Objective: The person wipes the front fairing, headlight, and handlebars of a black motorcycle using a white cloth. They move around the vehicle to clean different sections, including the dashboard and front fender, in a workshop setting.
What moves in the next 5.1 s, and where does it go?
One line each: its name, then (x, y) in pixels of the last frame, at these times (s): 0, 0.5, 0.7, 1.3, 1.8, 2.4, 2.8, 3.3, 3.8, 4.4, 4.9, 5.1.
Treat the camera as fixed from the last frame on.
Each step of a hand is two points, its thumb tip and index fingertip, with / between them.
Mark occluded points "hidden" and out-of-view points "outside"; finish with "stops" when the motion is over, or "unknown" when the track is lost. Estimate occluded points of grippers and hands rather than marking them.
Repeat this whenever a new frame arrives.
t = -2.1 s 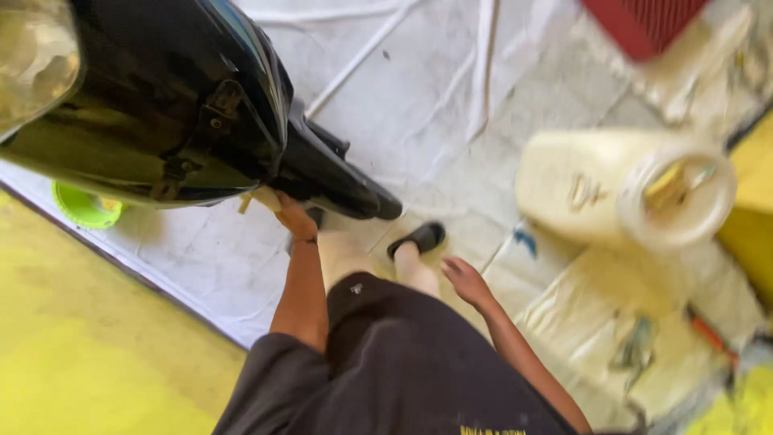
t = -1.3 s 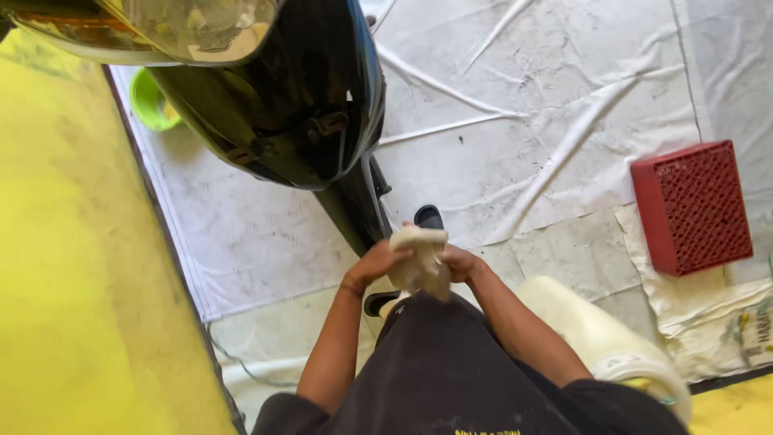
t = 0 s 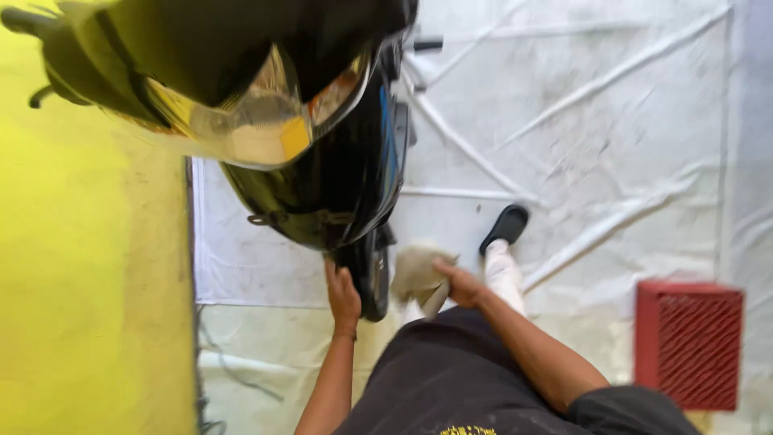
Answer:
white cleaning cloth: (420, 275) outside outside outside outside outside outside outside outside outside outside outside
left hand: (345, 265)/(330, 254) (358, 106)/(325, 80) outside outside outside outside outside outside outside outside outside outside
right hand: (433, 256)/(428, 258) outside (357, 43)/outside outside outside outside outside outside outside outside outside outside

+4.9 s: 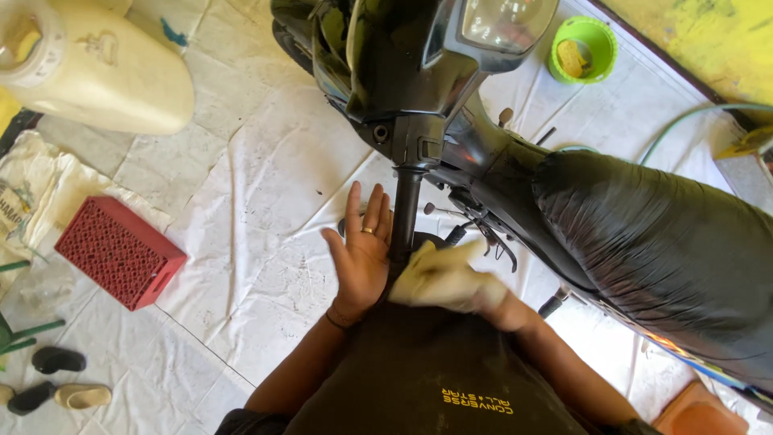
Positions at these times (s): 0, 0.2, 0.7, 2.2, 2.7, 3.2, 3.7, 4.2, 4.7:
white cleaning cloth: (444, 278) (442, 221) (395, 214) (488, 218) (491, 141) (513, 123) (551, 91) outside (497, 30)
left hand: (321, 237)/(356, 181) (393, 285)/(383, 197) (354, 227)/(361, 208) (388, 232)/(399, 217) (527, 126)/(548, 69) (500, 83)/(530, 54) (528, 81)/(556, 29) outside outside
right hand: (447, 261)/(439, 252) (469, 212)/(435, 209) (421, 197)/(397, 201) (522, 207)/(487, 201) (491, 148)/(482, 154) (480, 107)/(462, 105) (582, 101)/(543, 81) (508, 21)/outside (465, 79)/(449, 31)

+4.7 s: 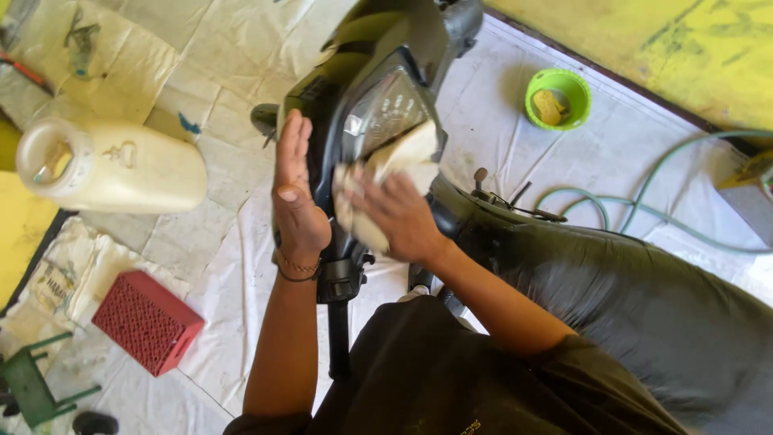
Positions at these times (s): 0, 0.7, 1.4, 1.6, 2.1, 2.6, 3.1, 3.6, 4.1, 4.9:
white cleaning cloth: (386, 181) (456, 163) (421, 93) (419, 95) (416, 94) (406, 88) (389, 137) (417, 198) (465, 135) (446, 104)
left hand: (280, 197)/(293, 114) (318, 148)/(313, 88) (352, 128)/(347, 30) (346, 122)/(343, 30) (346, 123)/(341, 33) (333, 117)/(335, 28) (268, 101)/(303, 24) (319, 107)/(338, 46) (404, 125)/(393, 60) (378, 111)/(375, 46)
right hand: (364, 224)/(345, 188) (495, 153)/(476, 148) (392, 127)/(411, 78) (396, 136)/(416, 88) (378, 119)/(407, 79) (379, 127)/(392, 73) (383, 197)/(348, 169) (401, 238)/(392, 228) (469, 152)/(464, 126) (447, 129)/(446, 105)

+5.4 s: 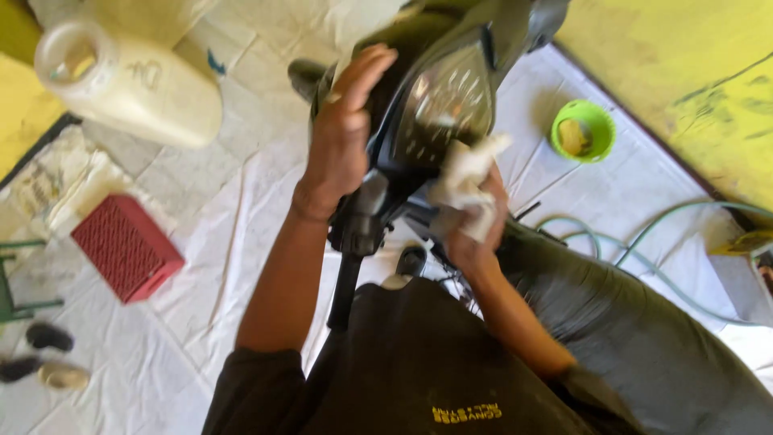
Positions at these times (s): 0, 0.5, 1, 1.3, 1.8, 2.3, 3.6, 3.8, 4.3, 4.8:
white cleaning cloth: (467, 184) (397, 225) (377, 184) (377, 178) (380, 101) (476, 49) (586, 137) (564, 84) (549, 57) (545, 165)
black motorcycle handlebar with dashboard: (435, 103) (435, 103) (435, 103) (436, 108) (448, 92) (439, 86) (458, 81) stops
left hand: (369, 113)/(392, 61) (291, 188)/(321, 108) (367, 284)/(319, 255) (357, 278)/(328, 255) (285, 191)/(268, 178) (279, 163)/(252, 129) (446, 33)/outside (493, 32)/outside (489, 7)/outside (497, 10)/outside
right hand: (465, 199)/(477, 169) (412, 251)/(395, 243) (369, 218)/(365, 179) (354, 212)/(336, 177) (362, 142)/(346, 84) (457, 53)/(471, 15) (628, 138)/(600, 131) (543, 101)/(559, 77) (507, 48)/(541, 20) (565, 170)/(555, 168)

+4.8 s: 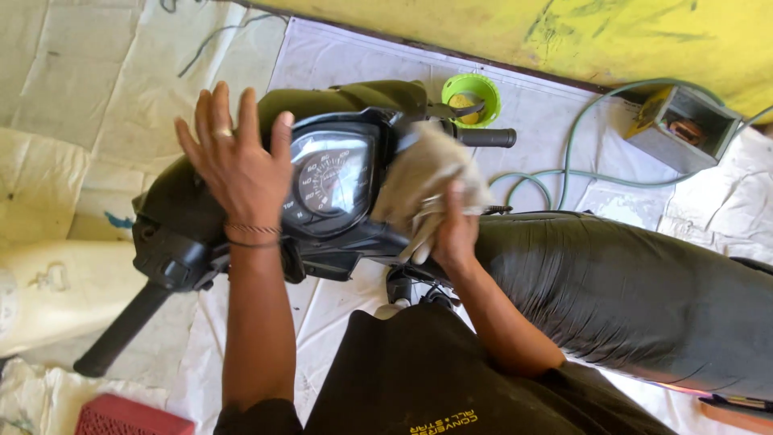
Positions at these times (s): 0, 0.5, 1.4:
white cleaning cloth: (431, 187) (393, 205) (394, 239)
left hand: (297, 113)/(261, 94) (360, 138)/(332, 94) (384, 172)/(389, 142)
right hand: (446, 187)/(442, 182) (381, 237)/(381, 202) (402, 247)/(397, 233)

